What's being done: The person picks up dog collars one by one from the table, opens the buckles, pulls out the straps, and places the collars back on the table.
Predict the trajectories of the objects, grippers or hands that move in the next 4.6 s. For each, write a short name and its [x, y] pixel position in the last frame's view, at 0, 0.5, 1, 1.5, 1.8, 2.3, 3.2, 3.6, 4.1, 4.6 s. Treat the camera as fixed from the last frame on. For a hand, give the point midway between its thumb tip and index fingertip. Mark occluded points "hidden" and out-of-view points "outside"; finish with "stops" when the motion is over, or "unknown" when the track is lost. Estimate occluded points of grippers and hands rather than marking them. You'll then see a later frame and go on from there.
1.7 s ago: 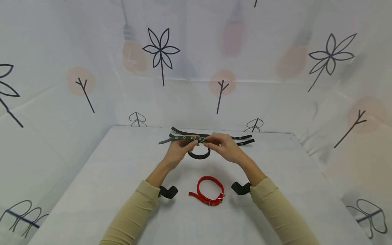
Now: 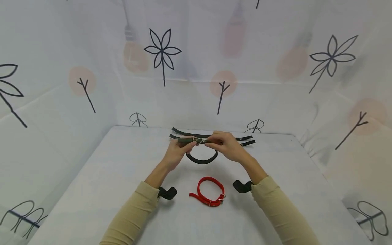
dark green dog collar: [202, 151] [202, 153] [203, 154] [201, 155] [200, 157] [198, 161] [207, 147] [211, 146] stops
left hand: [201, 142] [202, 143] [204, 144] [202, 145] [196, 139] [182, 135] [173, 138] [174, 140] [176, 143] [176, 144]
right hand: [211, 145] [210, 145] [212, 146] [214, 147] [218, 145] [227, 139] [246, 135] [250, 140] [250, 147] [249, 148]

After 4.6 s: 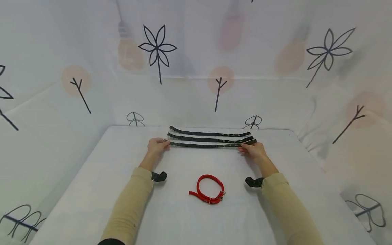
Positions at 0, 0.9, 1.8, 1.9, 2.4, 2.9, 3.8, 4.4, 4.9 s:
red dog collar: [209, 190] [209, 190] [209, 190] [209, 190] [209, 190] [209, 190] [210, 185] [209, 177] [204, 161]
left hand: [174, 142] [167, 143] [181, 154] [183, 155] [195, 165] [203, 173] [208, 175] [206, 173] [199, 161]
right hand: [247, 144] [260, 148] [251, 152] [248, 153] [232, 170] [226, 180] [224, 181] [223, 176] [224, 162]

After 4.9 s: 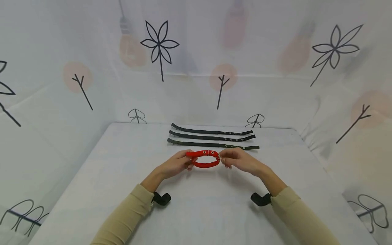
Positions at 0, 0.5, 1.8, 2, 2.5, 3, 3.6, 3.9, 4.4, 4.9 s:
red dog collar: [206, 159] [205, 156] [206, 153] [206, 152] [201, 156] [199, 156] [195, 152] stops
left hand: [201, 159] [201, 153] [202, 150] [204, 150] [210, 148] [211, 148] [206, 144] stops
right hand: [225, 161] [221, 158] [221, 147] [220, 147] [215, 150] [212, 150] [213, 145] [212, 144] [213, 143] [216, 140]

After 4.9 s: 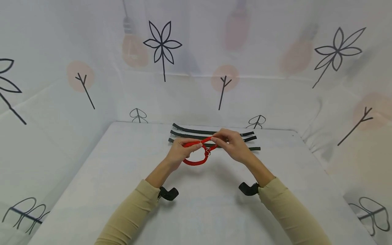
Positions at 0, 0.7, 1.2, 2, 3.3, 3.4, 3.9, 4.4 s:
right hand: [217, 141] [223, 135] [224, 133] [220, 134] [211, 143] stops

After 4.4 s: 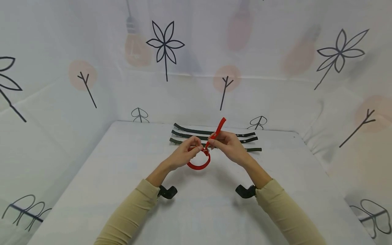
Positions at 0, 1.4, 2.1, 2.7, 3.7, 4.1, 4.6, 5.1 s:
left hand: [207, 148] [210, 144] [207, 145] [206, 144] [205, 144] [206, 144] [201, 140] [205, 150]
right hand: [215, 142] [212, 150] [213, 150] [213, 149] [215, 149] [211, 148] [218, 148] [218, 149]

